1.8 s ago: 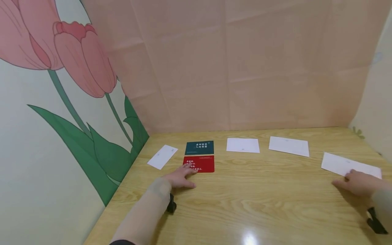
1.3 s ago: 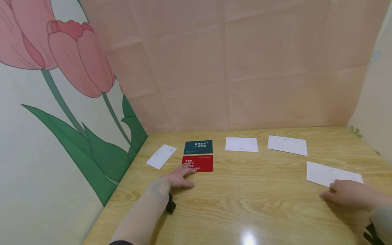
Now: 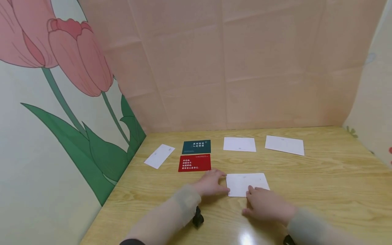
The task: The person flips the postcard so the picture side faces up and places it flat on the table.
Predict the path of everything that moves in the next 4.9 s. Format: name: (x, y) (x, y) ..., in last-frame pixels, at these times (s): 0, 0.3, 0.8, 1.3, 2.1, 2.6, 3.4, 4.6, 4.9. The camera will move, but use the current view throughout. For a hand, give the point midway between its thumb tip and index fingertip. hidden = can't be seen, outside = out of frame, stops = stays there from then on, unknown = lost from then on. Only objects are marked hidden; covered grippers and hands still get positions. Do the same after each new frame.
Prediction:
blue-bordered postcard with white back: (247, 184) (243, 188) (241, 194) (241, 194) (241, 193) (241, 193) (240, 193) (240, 184) (239, 179)
left hand: (236, 184) (236, 187) (233, 192) (233, 192) (233, 192) (233, 191) (231, 188) (228, 178) (227, 174)
right hand: (252, 205) (247, 210) (253, 201) (258, 192) (259, 191) (259, 191) (260, 188) (263, 177) (263, 173)

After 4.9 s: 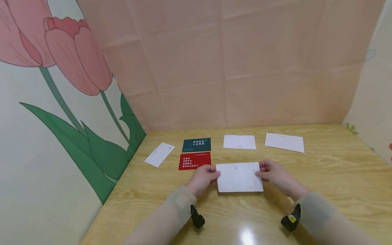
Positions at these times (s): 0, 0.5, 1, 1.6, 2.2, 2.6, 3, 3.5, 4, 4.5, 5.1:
blue-bordered postcard with white back: (239, 177) (238, 172) (238, 171) (239, 172) (240, 175) (240, 176) (240, 178) (241, 184) stops
left hand: (227, 172) (226, 169) (225, 168) (228, 171) (229, 174) (228, 172) (228, 171) (231, 177) (232, 179) (232, 180) (242, 198)
right hand: (263, 171) (265, 169) (266, 173) (268, 175) (265, 175) (261, 174) (260, 172) (261, 178) (260, 181) stops

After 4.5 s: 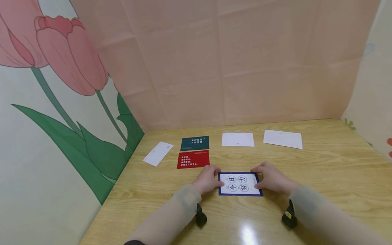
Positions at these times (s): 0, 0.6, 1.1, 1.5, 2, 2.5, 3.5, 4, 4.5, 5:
blue-bordered postcard with white back: (239, 184) (240, 184) (239, 185) (238, 184) (237, 185) (240, 190) (269, 186) (288, 184) (314, 179) (330, 178)
red postcard with two lines of text and white back: (158, 154) (158, 154) (158, 154) (158, 154) (158, 154) (158, 154) (158, 154) (158, 153) (153, 165) (160, 187)
left hand: (231, 178) (240, 197) (238, 205) (234, 197) (234, 188) (240, 189) (190, 157) (170, 162) (163, 177) (165, 203)
right hand: (259, 180) (257, 179) (258, 186) (261, 191) (260, 204) (251, 218) (274, 215) (295, 211) (319, 203) (335, 199)

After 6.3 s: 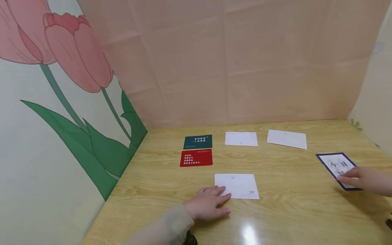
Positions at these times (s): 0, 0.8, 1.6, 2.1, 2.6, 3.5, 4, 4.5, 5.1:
red postcard with two lines of text and white back: (234, 187) (243, 187) (243, 187) (243, 187) (243, 186) (242, 185) (241, 182) (241, 176) (239, 172)
right hand: (343, 178) (263, 182) (263, 182) (263, 182) (263, 182) (263, 180) (263, 175) (261, 169) (262, 168)

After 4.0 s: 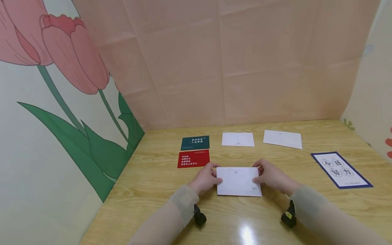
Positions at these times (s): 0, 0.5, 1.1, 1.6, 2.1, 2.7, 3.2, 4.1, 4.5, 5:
red postcard with two lines of text and white back: (239, 182) (238, 176) (237, 172) (237, 169) (236, 167) (236, 169) (238, 174) (239, 179) stops
left hand: (229, 174) (227, 168) (223, 164) (227, 166) (227, 167) (227, 168) (228, 168) (231, 175) (231, 175) (233, 177)
right hand: (260, 174) (258, 168) (259, 168) (261, 171) (264, 170) (260, 162) (258, 170) (259, 177) (259, 178) (254, 190)

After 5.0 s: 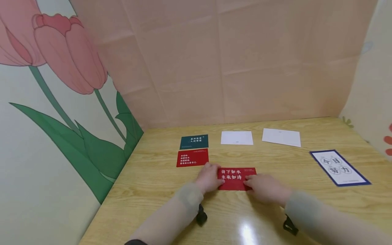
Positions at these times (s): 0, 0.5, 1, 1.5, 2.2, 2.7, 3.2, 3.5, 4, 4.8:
red postcard with two lines of text and white back: (238, 179) (237, 179) (233, 184) (209, 192) (164, 183) (153, 168) (156, 157) stops
left hand: (232, 176) (252, 200) (247, 207) (219, 214) (175, 200) (163, 180) (166, 167) stops
right hand: (253, 189) (252, 190) (250, 195) (260, 182) (280, 161) (285, 154) (281, 147) (284, 147) (281, 155) unknown

